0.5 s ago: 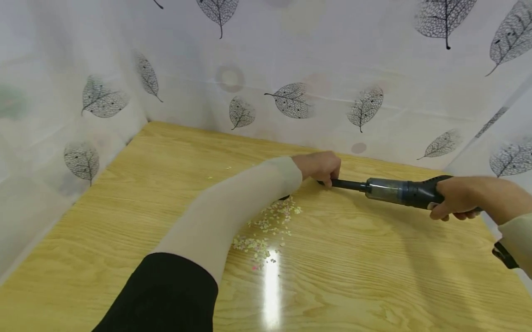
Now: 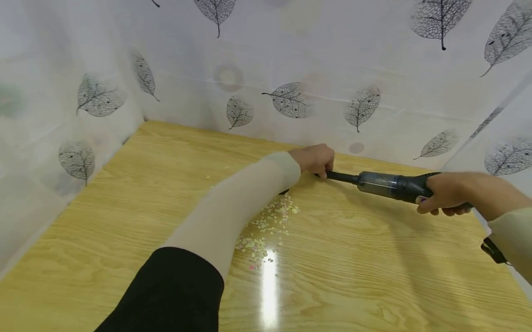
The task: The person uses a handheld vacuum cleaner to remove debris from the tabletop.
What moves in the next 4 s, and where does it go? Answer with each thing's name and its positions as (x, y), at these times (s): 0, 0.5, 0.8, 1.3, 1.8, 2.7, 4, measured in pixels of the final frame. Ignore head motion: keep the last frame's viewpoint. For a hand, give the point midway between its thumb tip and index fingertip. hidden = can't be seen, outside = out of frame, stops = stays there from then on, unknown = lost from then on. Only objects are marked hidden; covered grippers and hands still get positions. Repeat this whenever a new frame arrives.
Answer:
black handheld vacuum cleaner: (387, 185) (374, 179) (370, 177) (366, 174) (361, 173) (350, 170) (336, 169)
left hand: (328, 176) (320, 169) (314, 171) (309, 173) (304, 174) (293, 173) (280, 172)
right hand: (424, 214) (409, 206) (406, 199) (402, 188) (397, 186) (384, 183) (370, 182)

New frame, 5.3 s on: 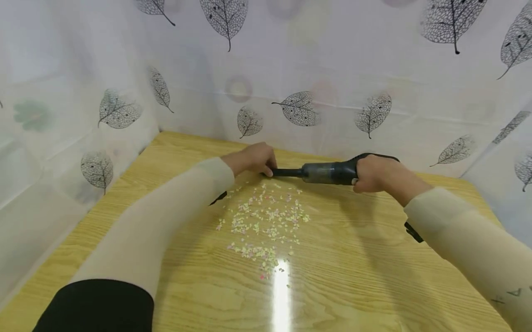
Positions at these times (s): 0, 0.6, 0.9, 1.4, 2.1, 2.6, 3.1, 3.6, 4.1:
black handheld vacuum cleaner: (328, 172) (317, 172) (313, 172) (304, 173) (291, 173) (287, 173) (305, 168) (321, 169) (319, 172)
left hand: (273, 174) (263, 174) (258, 174) (249, 177) (235, 182) (231, 184) (249, 178) (265, 178) (263, 184)
right hand: (360, 187) (348, 185) (343, 184) (334, 183) (321, 180) (319, 180) (335, 175) (353, 176) (351, 178)

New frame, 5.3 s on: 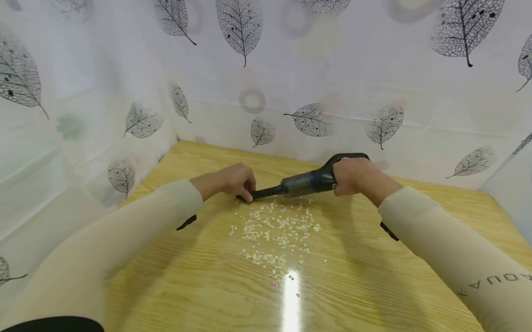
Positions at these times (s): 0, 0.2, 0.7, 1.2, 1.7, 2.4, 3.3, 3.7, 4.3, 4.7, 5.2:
black handheld vacuum cleaner: (308, 183) (307, 183) (314, 184) (333, 180) (350, 177) (363, 182) (350, 182) (345, 183) (344, 187) (351, 185) (369, 188)
left hand: (252, 198) (250, 200) (257, 201) (275, 191) (292, 187) (305, 190) (293, 190) (287, 193) (281, 198) (282, 192) (298, 191)
right hand: (340, 188) (339, 188) (347, 189) (368, 187) (388, 186) (400, 190) (386, 190) (380, 190) (378, 194) (386, 194) (407, 200)

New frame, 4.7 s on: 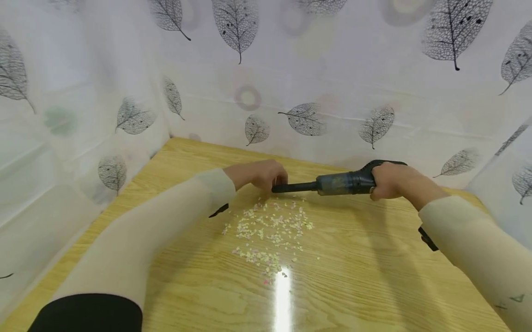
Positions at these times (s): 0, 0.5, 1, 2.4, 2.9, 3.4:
black handheld vacuum cleaner: (343, 184) (361, 186) (392, 193) (390, 196) (382, 196) (374, 194)
left hand: (276, 190) (292, 189) (318, 195) (327, 196) (320, 196) (313, 196)
right hand: (377, 193) (397, 198) (433, 207) (429, 211) (421, 210) (412, 207)

